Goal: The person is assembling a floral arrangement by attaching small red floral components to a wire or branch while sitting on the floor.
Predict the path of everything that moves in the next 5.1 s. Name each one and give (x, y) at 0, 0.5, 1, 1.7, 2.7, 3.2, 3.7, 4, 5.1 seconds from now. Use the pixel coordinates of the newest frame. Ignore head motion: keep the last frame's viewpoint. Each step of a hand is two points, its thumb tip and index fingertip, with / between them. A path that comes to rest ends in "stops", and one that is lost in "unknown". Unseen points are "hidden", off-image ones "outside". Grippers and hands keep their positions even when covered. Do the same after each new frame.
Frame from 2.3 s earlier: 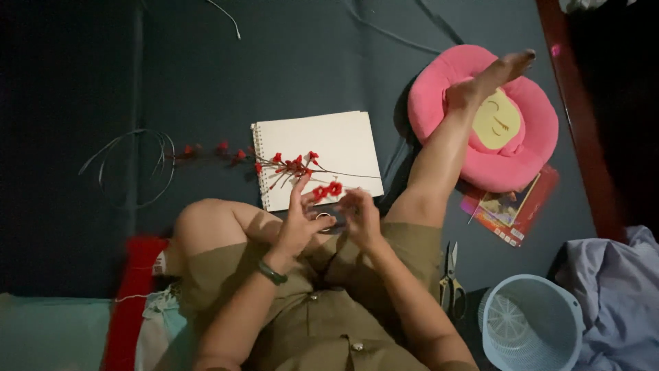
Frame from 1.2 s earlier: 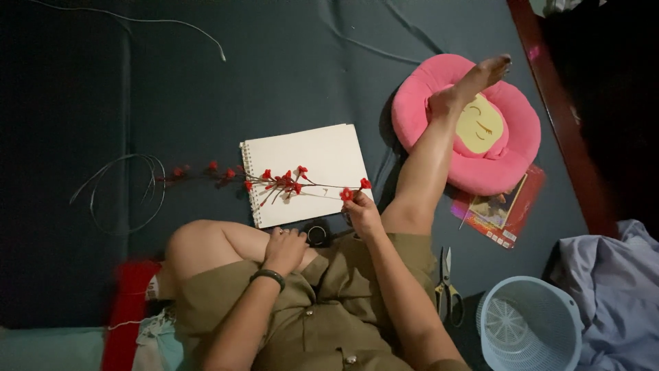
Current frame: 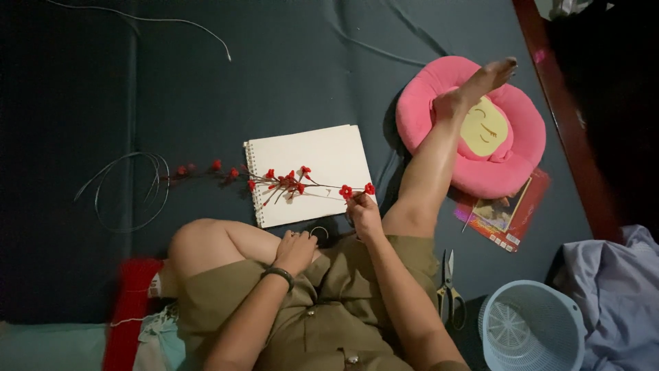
small sprig with two red flowers: (356, 194) (358, 190) (344, 200) (345, 194) (340, 196) (341, 165) (311, 174) stops
strand of cream yarn: (128, 321) (128, 321) (128, 321) (128, 321) (128, 321) (123, 318) (119, 315) (138, 312) (303, 262)
left hand: (313, 245)/(311, 247) (314, 244)/(312, 245) (312, 247)/(313, 244) (310, 247)/(312, 243) (313, 248)/(312, 246) (196, 265)/(192, 259) (101, 325)/(96, 311) (125, 323)/(130, 307) (285, 272)/(292, 273)
right hand: (348, 202)/(350, 196) (348, 198)/(351, 192) (343, 199)/(346, 196) (343, 198)/(348, 195) (338, 202)/(347, 202) (348, 175)/(358, 162) (372, 184)/(383, 172) (366, 210)/(375, 194) (317, 259)/(315, 259)

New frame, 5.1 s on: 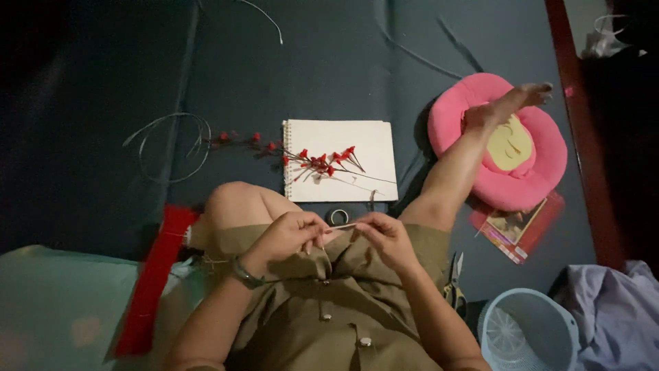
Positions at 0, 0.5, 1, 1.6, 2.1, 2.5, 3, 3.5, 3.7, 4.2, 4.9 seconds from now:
strand of cream yarn: (338, 228) (342, 225) (337, 245) (341, 242) (344, 243) stops
left hand: (324, 230)/(329, 233) (331, 229)/(329, 235) (339, 234)/(343, 232) (345, 243)/(341, 245) (343, 241)/(339, 242) (348, 243)/(343, 243) (350, 235)/(346, 238) (346, 258)/(346, 245) (336, 247)/(346, 234) (345, 242)/(349, 238) (347, 245)/(344, 240)
right hand: (353, 225)/(351, 225) (384, 210)/(380, 208) (343, 255)/(342, 254) (352, 239)/(347, 230) (354, 240)/(347, 239) (350, 244)/(348, 245) (346, 240)/(346, 242) (350, 246)/(354, 249) (352, 243)/(354, 248) (357, 243)/(355, 242) (353, 237)/(351, 235)

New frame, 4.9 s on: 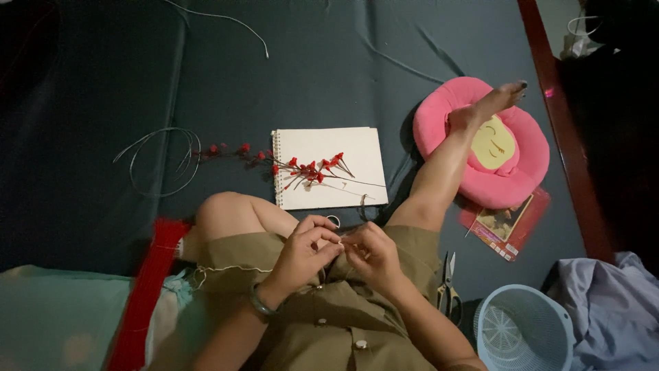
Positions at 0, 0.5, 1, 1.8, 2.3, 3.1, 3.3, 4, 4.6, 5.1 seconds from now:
left hand: (340, 249)/(337, 245) (323, 237)/(318, 242) (316, 232)/(318, 240) (340, 243)/(336, 219) (327, 242)/(337, 214) (326, 243)/(333, 207) (323, 250)/(334, 208) (334, 243)/(340, 234) (329, 242)/(331, 243) (313, 243)/(315, 242)

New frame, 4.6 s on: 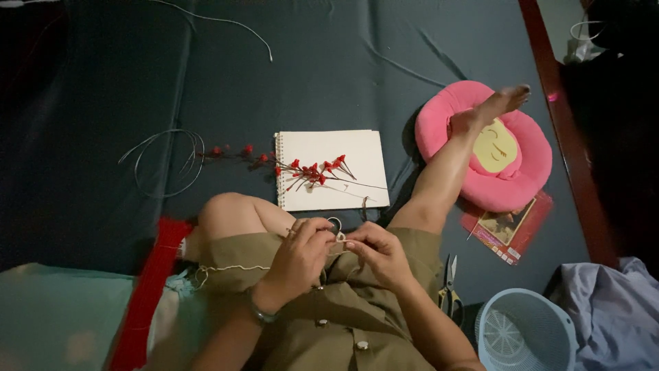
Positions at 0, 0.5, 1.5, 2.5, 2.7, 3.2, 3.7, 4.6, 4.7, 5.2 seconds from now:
left hand: (330, 242)/(332, 243) (315, 243)/(316, 243) (333, 244)/(336, 244) (334, 250)/(341, 234) (331, 246)/(339, 228) (327, 235)/(336, 224) (334, 244)/(341, 231) (321, 241)/(325, 221) (320, 241)/(324, 221) (312, 242)/(325, 224)
right hand: (346, 241)/(342, 241) (355, 240)/(354, 240) (346, 238)/(347, 245) (349, 241)/(345, 245) (351, 240)/(345, 243) (352, 241)/(349, 246) (352, 244)/(349, 252) (357, 237)/(352, 232) (358, 236)/(353, 231) (364, 241)/(361, 240)

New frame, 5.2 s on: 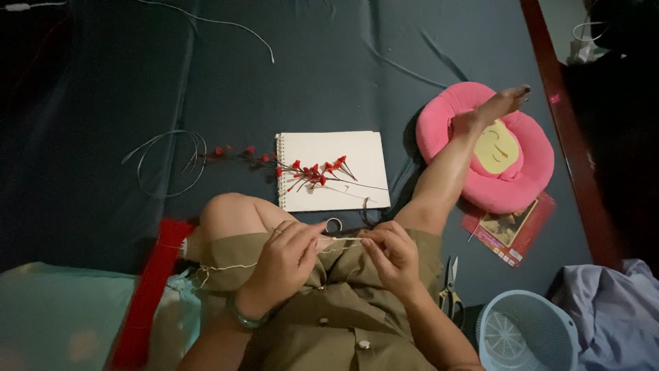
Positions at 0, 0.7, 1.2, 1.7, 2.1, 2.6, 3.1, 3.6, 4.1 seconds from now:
left hand: (313, 242)/(326, 224) (335, 239)/(340, 235) (335, 241)/(338, 241) (336, 251)/(338, 249) (336, 252)/(342, 239) (340, 244)/(347, 243) (339, 248)/(343, 245) (322, 238)/(321, 240) (315, 244)/(315, 244)
right hand: (364, 241)/(362, 240) (337, 251)/(338, 248) (346, 239)/(343, 232) (341, 248)/(342, 252) (349, 247)/(349, 249) (351, 245)/(351, 249) (349, 246)/(347, 250) (360, 235)/(355, 240) (367, 233)/(364, 240)

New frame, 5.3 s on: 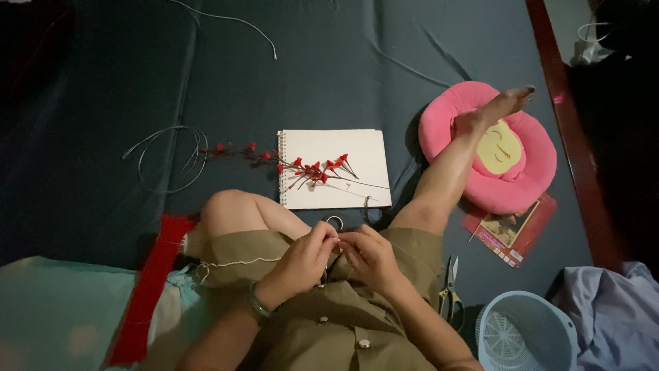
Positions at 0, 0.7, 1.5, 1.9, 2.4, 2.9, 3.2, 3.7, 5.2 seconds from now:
left hand: (332, 242)/(334, 242) (341, 247)/(346, 243) (336, 244)/(340, 249) (334, 247)/(339, 244) (330, 245)/(337, 244) (317, 246)/(321, 249) (316, 249)/(316, 253) (319, 247)/(314, 248) (351, 257)/(355, 246)
right hand: (341, 243)/(338, 237) (348, 244)/(350, 247) (347, 245)/(345, 245) (346, 247)/(345, 247) (349, 241)/(343, 238) (367, 236)/(362, 233) (369, 236)/(366, 242) (354, 243)/(353, 247) (352, 248)/(346, 241)

